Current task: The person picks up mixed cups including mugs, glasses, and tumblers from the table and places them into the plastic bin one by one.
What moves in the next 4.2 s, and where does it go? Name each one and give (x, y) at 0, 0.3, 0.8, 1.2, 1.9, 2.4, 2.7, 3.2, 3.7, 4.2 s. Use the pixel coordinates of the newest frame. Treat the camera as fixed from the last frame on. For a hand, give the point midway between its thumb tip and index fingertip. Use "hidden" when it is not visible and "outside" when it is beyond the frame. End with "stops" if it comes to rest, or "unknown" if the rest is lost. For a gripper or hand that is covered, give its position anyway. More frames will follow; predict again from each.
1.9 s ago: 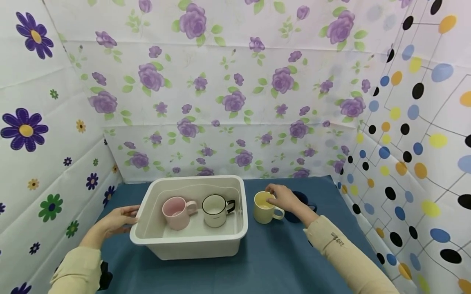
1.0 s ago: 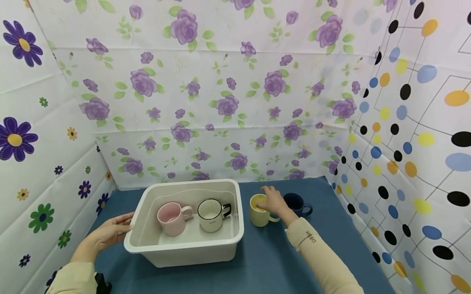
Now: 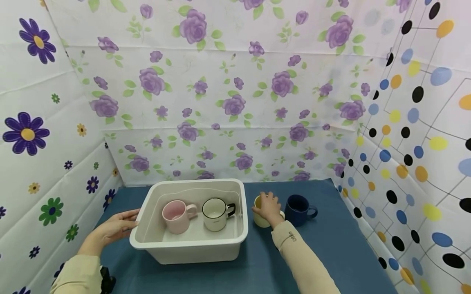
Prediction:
yellow mug: (262, 212) (262, 212) (263, 204) (262, 198) (255, 184) (239, 178) (225, 182) (202, 200) (193, 208) (182, 221)
right hand: (253, 199) (252, 199) (251, 189) (251, 183) (243, 171) (224, 164) (209, 169) (187, 186) (178, 196) (168, 209)

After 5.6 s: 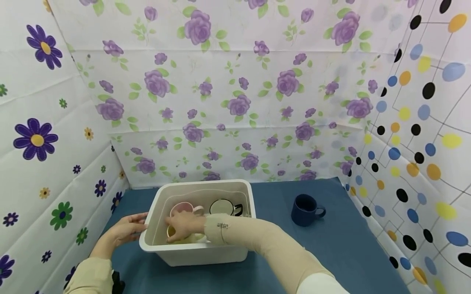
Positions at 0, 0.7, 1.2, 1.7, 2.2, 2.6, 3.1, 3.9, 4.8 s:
right hand: (167, 232) (171, 238) (172, 242) (173, 243) (174, 240) (173, 239) (176, 233) (197, 226) (222, 226)

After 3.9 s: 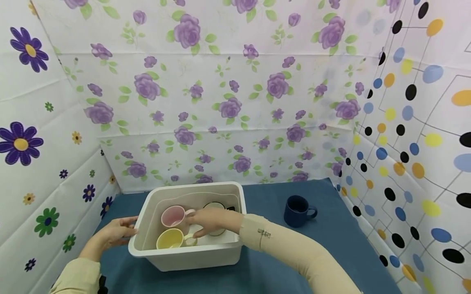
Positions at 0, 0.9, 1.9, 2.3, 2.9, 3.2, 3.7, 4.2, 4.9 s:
right hand: (188, 229) (213, 229) (249, 221) (260, 211) (277, 202) (283, 195) (290, 189) (289, 192) (286, 197)

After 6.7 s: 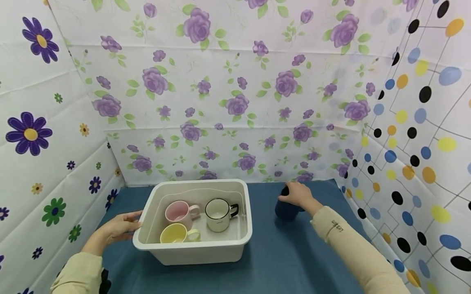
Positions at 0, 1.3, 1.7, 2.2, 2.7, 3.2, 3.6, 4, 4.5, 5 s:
dark blue mug: (288, 205) (258, 197) (247, 203) (228, 212) (220, 220) (219, 227) (219, 230) (218, 231) (218, 233) (217, 235)
right hand: (278, 191) (247, 182) (234, 187) (215, 197) (208, 206) (208, 214) (208, 219) (208, 223) (208, 230) (207, 230)

